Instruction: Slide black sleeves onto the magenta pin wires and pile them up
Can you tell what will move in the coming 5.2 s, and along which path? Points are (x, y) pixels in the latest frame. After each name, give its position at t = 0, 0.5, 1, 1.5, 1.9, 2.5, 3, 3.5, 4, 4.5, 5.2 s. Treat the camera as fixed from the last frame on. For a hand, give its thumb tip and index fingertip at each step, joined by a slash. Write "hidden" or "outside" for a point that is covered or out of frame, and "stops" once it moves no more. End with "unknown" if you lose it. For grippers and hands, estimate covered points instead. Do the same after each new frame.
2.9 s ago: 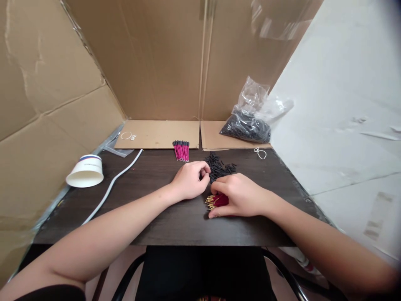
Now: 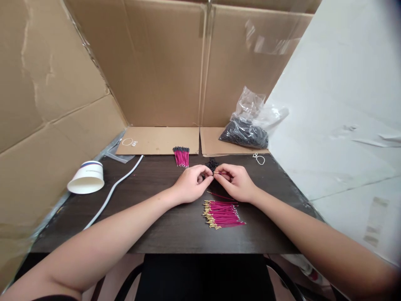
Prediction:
magenta pin wire: (220, 174) (221, 169) (221, 172) (221, 173) (220, 175) (220, 176) (221, 176) (219, 167) (215, 174) (179, 151) hidden
small black sleeve: (212, 173) (210, 170) (210, 171) (212, 173) (213, 175) (213, 175) (213, 175) (213, 165) (217, 167) (176, 144) hidden
left hand: (212, 178)/(211, 178) (211, 172)/(209, 173) (211, 173)/(210, 174) (212, 174)/(211, 176) (211, 175)/(211, 177) (211, 176)/(211, 178) (211, 176)/(211, 177) (213, 177)/(210, 170) (216, 180)/(215, 181) (179, 157)/(178, 161) (184, 161)/(180, 164)
right hand: (216, 176)/(216, 178) (220, 171)/(219, 171) (220, 173)/(220, 174) (220, 175)/(219, 177) (218, 176)/(216, 179) (217, 177)/(217, 181) (219, 177)/(218, 178) (219, 168)/(218, 169) (216, 170)/(212, 171) (218, 176)/(216, 174) (218, 178)/(213, 171)

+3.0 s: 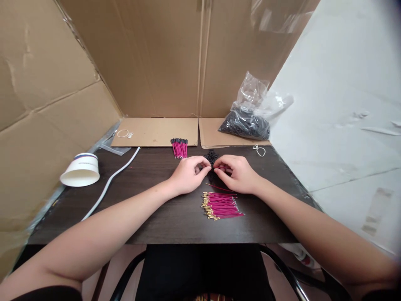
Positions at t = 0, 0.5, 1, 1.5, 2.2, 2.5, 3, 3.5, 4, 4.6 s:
magenta pin wire: (219, 169) (218, 160) (213, 166) (176, 144) hidden hidden hidden hidden hidden hidden
small black sleeve: (212, 168) (212, 157) (216, 160) (174, 137) hidden hidden hidden hidden hidden hidden
left hand: (210, 169)/(210, 170) (212, 170)/(208, 163) (215, 173)/(214, 174) (177, 150)/(175, 154) (182, 154)/(177, 157) (196, 160)/(193, 162) (210, 170)/(210, 171) (214, 171)/(212, 172) (209, 166)/(210, 166) (208, 159)/(205, 162)
right hand: (217, 170)/(217, 171) (218, 160)/(216, 162) (215, 162)/(211, 164) (217, 168)/(214, 167) (217, 171)/(211, 164) (217, 169)/(213, 167) (214, 170)/(211, 170) (214, 170)/(212, 171) (214, 177)/(216, 168) (216, 181)/(221, 183)

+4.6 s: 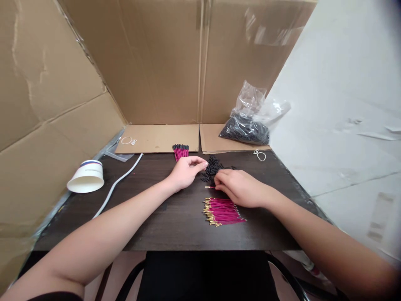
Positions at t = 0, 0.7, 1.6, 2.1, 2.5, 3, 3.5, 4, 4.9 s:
magenta pin wire: (217, 189) (220, 167) (221, 168) (221, 169) (220, 165) (221, 171) (221, 173) (211, 158) hidden
small black sleeve: (207, 163) (207, 163) (211, 166) (212, 167) (214, 163) (217, 161) (218, 160) (212, 148) hidden
left hand: (209, 164)/(206, 166) (209, 161)/(206, 165) (211, 167)/(211, 167) (212, 167)/(211, 170) (209, 167)/(210, 167) (211, 174)/(211, 172) (214, 176)/(213, 174) (211, 169)/(208, 171) (182, 158)/(178, 162)
right hand: (218, 186)/(222, 188) (219, 168)/(218, 169) (221, 170)/(218, 171) (220, 170)/(218, 171) (219, 166)/(220, 166) (218, 164)/(216, 167) (218, 167)/(219, 168) (217, 168)/(216, 165) (220, 174)/(220, 174)

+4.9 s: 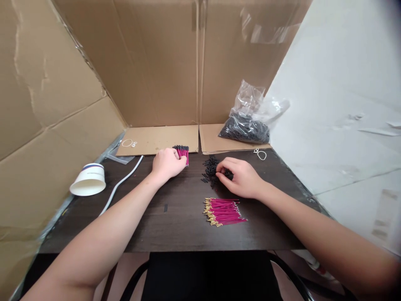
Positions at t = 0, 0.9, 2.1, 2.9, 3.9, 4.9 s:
magenta pin wire: hidden hidden (216, 199) (218, 170) stops
left hand: (183, 159)/(179, 163) (208, 173)/(204, 176) (211, 170)/(210, 174) (212, 168)/(209, 173) (213, 173)/(213, 172) (213, 174)/(214, 172)
right hand: (221, 174)/(220, 174) (219, 171)/(219, 171) (218, 199)/(217, 203) (220, 173)/(220, 176) stops

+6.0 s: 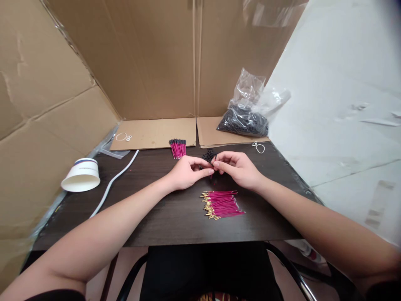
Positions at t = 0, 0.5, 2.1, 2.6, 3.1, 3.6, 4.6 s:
white paper cup: (81, 175) (81, 175) (90, 180) (110, 163) (212, 183) (219, 164) (223, 143)
magenta pin wire: (214, 164) (192, 147) hidden hidden hidden hidden hidden
small black sleeve: (216, 156) (192, 139) hidden hidden hidden hidden hidden
left hand: (214, 172)/(212, 170) (194, 155)/(189, 164) (101, 171)/(96, 171) (121, 152)/(119, 154) (218, 170)/(211, 157) (189, 149)/(164, 150) (178, 150)/(173, 153)
right hand: (213, 164)/(214, 165) (214, 163)/(214, 160) (213, 174)/(211, 177) (212, 175)/(211, 177) (213, 179)/(201, 162) (217, 172)/(213, 152) (223, 155)/(224, 137)

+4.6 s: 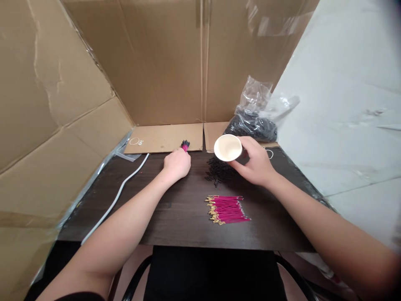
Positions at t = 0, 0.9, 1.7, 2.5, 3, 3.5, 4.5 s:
white paper cup: (228, 149) (222, 157) (212, 171) (217, 162) (208, 160) (188, 140) (188, 139)
bunch of black-sleeved magenta wires: (185, 148) (208, 161) hidden (212, 168) (207, 166) (189, 147) (190, 145)
left hand: (186, 154)/(181, 156) (211, 169)/(201, 176) (210, 181)/(212, 183) (209, 163)/(203, 162) (203, 154)/(194, 163) (184, 144)/(177, 152) (190, 152)/(185, 151)
right hand: (229, 160)/(229, 142) (231, 164)/(225, 149) (222, 173)/(214, 159) (222, 170)/(219, 152) (221, 171)/(219, 148) (221, 173)/(216, 163) (221, 179)/(221, 181)

